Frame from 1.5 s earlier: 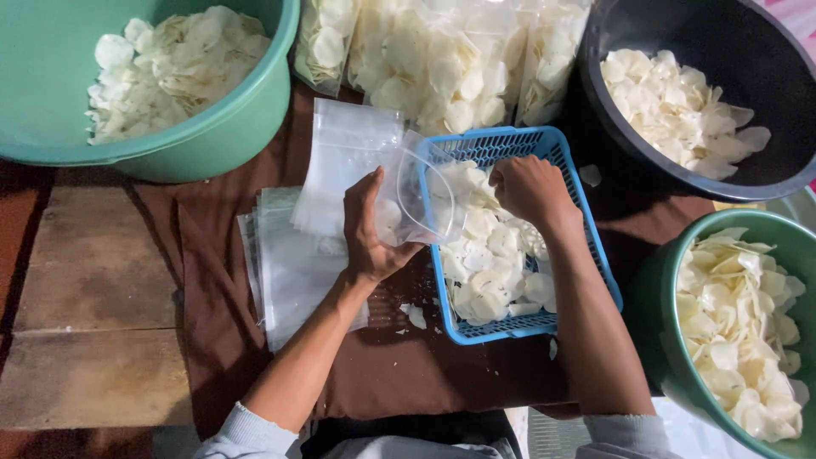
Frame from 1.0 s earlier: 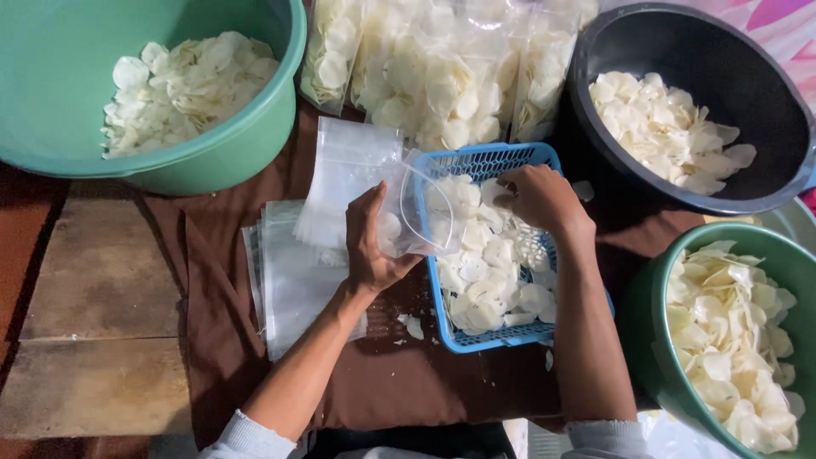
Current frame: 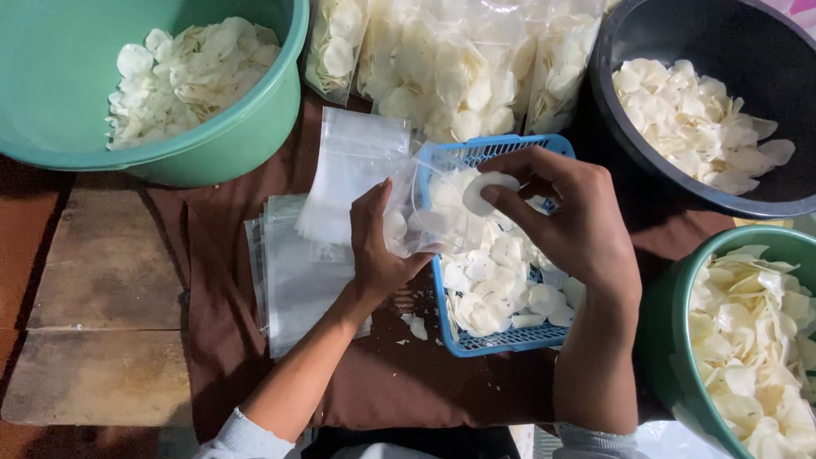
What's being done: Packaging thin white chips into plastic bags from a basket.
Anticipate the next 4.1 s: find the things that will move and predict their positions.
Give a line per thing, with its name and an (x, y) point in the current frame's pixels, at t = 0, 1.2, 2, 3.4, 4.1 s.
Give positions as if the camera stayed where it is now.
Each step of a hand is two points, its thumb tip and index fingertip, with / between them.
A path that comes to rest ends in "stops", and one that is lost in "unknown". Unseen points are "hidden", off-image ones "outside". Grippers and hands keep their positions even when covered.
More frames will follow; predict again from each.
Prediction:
clear zip bag partly filled with chips: (428, 207) (398, 224) (413, 200) (415, 197) (418, 189)
thin white chips: (487, 193) (398, 231) hidden hidden hidden
left hand: (445, 247)/(390, 183) (429, 237)/(379, 179) (430, 236)/(382, 175) (428, 236)/(386, 178) (424, 221)/(377, 177)
right hand: (489, 197)/(489, 172) (506, 201)/(506, 173) (467, 286)/(470, 253) (471, 240)/(474, 229) (496, 178)/(507, 175)

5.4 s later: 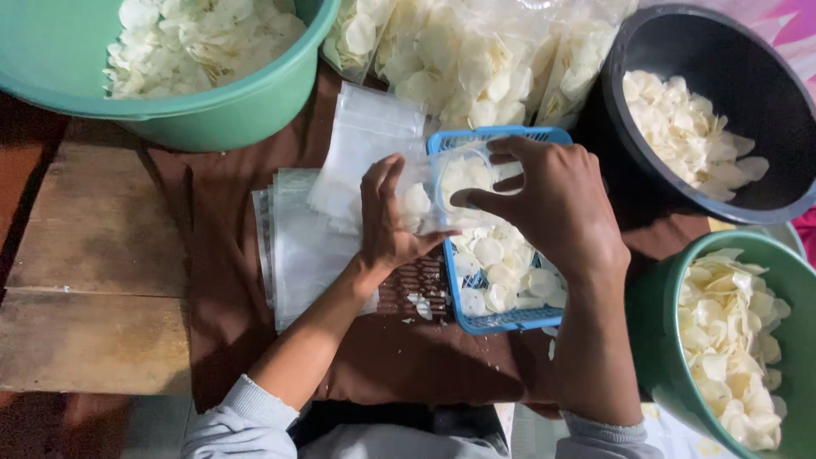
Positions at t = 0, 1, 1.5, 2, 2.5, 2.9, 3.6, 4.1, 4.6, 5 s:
thin white chips: hidden hidden hidden hidden hidden hidden (506, 209) (523, 166) (489, 175) (490, 172)
right hand: (466, 200)/(496, 159) (507, 216)/(510, 214) (532, 176)/(534, 172) (513, 161)/(522, 171) (551, 174)/(552, 159) (530, 247)/(530, 212) (512, 203)/(514, 202) (533, 166)/(540, 150) (499, 168)/(509, 160) (502, 165)/(503, 154)

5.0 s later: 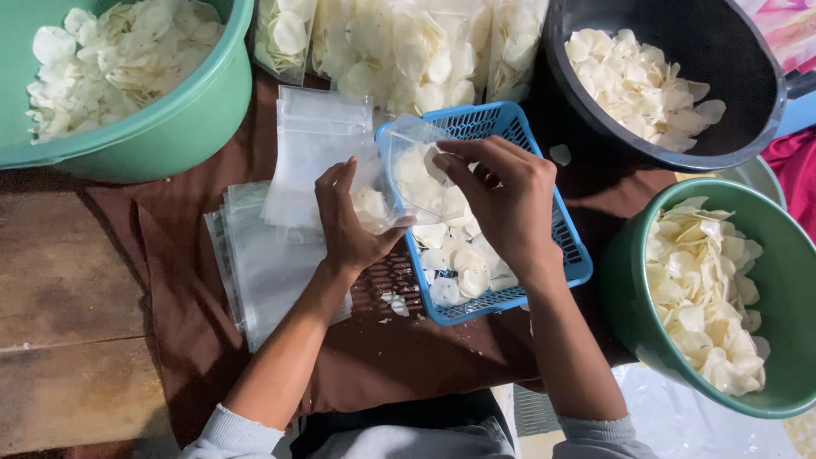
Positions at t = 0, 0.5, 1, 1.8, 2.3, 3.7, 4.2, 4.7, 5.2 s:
clear zip bag partly filled with chips: (403, 177) (382, 190) (391, 177) (390, 183) (395, 178) (372, 167) (375, 171) (379, 177) (379, 176)
thin white chips: hidden hidden hidden (460, 183) (497, 116) hidden hidden hidden hidden
left hand: (419, 220)/(357, 158) (410, 224)/(342, 159) (408, 235)/(349, 159) (411, 222)/(350, 160) (408, 219)/(353, 160) (403, 224)/(334, 158) (405, 224)/(345, 161) stops
right hand: (445, 156)/(442, 145) (500, 138)/(483, 131) (457, 219)/(460, 194) (467, 185)/(473, 172) (500, 120)/(510, 109) (431, 216)/(424, 191) (439, 198)/(431, 188) (425, 195)/(426, 180) (441, 185)/(442, 176)

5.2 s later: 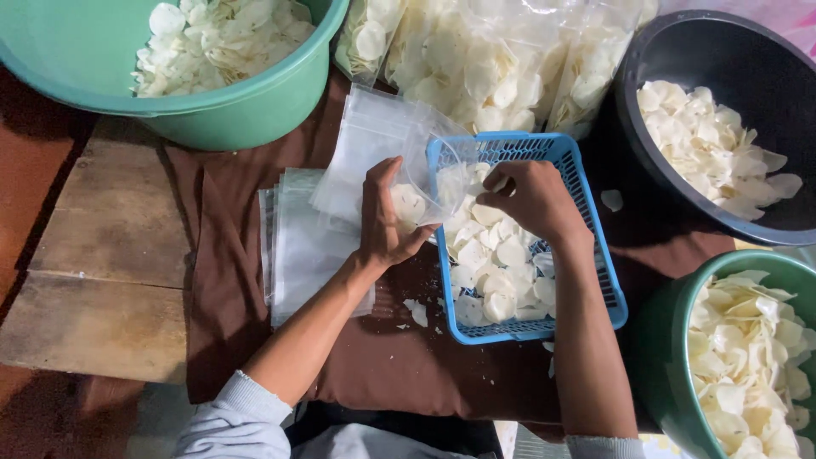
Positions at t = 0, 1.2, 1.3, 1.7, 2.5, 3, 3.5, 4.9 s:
thin white chips: hidden (504, 135) (489, 146) hidden hidden hidden hidden hidden
thin white chips: hidden hidden hidden hidden hidden (487, 199) (535, 140) hidden
right hand: (485, 198)/(488, 190) (501, 163)/(486, 148) (489, 163)/(494, 139) (496, 168)/(496, 161) (472, 254)/(468, 229) (495, 200)/(494, 194) (544, 141)/(558, 131) (476, 248)/(475, 218)

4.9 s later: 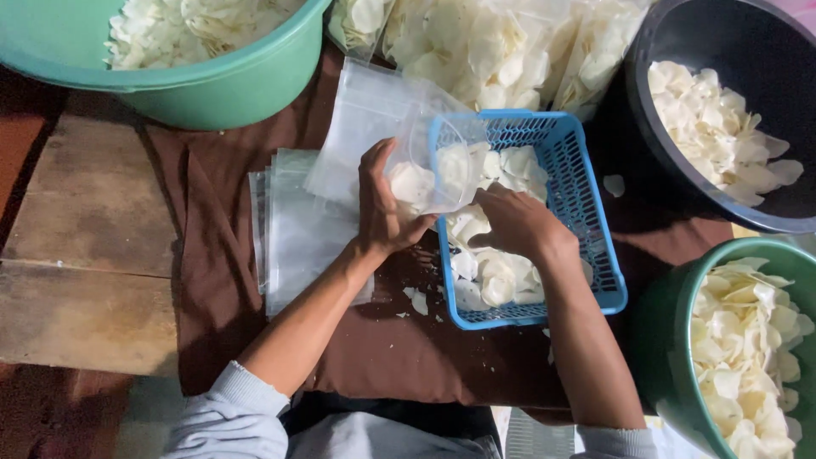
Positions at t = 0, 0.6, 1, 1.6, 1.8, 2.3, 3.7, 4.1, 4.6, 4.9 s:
thin white chips: hidden (494, 186) (546, 121) (486, 140) (482, 139) hidden hidden hidden hidden hidden
right hand: (479, 235)/(477, 204) (505, 187)/(503, 179) (551, 128)/(561, 127) (483, 150)/(497, 146) (491, 143)/(501, 146) (480, 149)/(505, 141) (478, 182)/(485, 191) (507, 156)/(512, 155) (503, 157)/(509, 161) (500, 146)/(506, 144)

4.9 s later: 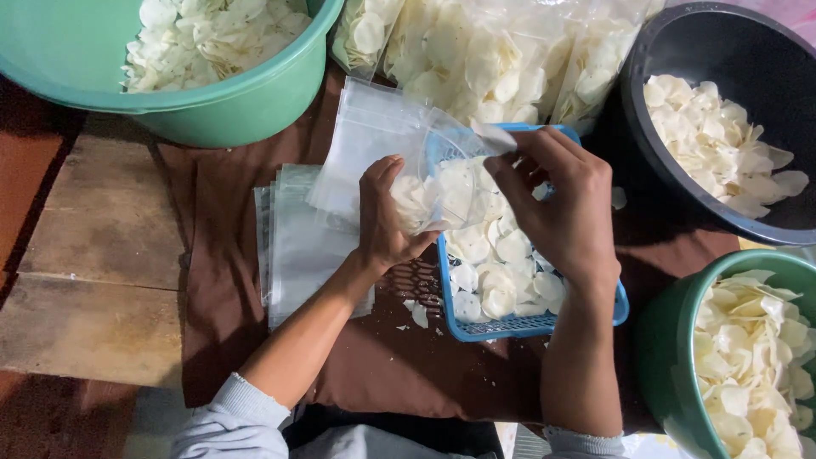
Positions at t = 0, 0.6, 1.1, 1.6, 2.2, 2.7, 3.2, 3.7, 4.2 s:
clear zip bag partly filled with chips: (440, 180) (436, 178) (435, 177) (436, 175) (435, 174) (433, 173) (434, 178) (434, 179) (416, 183)
thin white chips: hidden hidden hidden hidden (495, 205) (509, 188) (476, 171) (442, 197) hidden
left hand: (451, 230)/(405, 161) (449, 223)/(401, 159) (444, 234)/(399, 157) (445, 232)/(403, 157) (442, 229)/(402, 157) (442, 229)/(401, 160) (444, 234)/(403, 163) (446, 228)/(403, 163) (442, 226)/(383, 158)
right hand: (492, 157)/(497, 155) (541, 201)/(546, 170) (488, 297)/(498, 240) (484, 280)/(484, 248) (494, 216)/(494, 199) (511, 188)/(505, 176) (483, 158)/(487, 143) (460, 152)/(468, 131) (499, 148)/(504, 130)

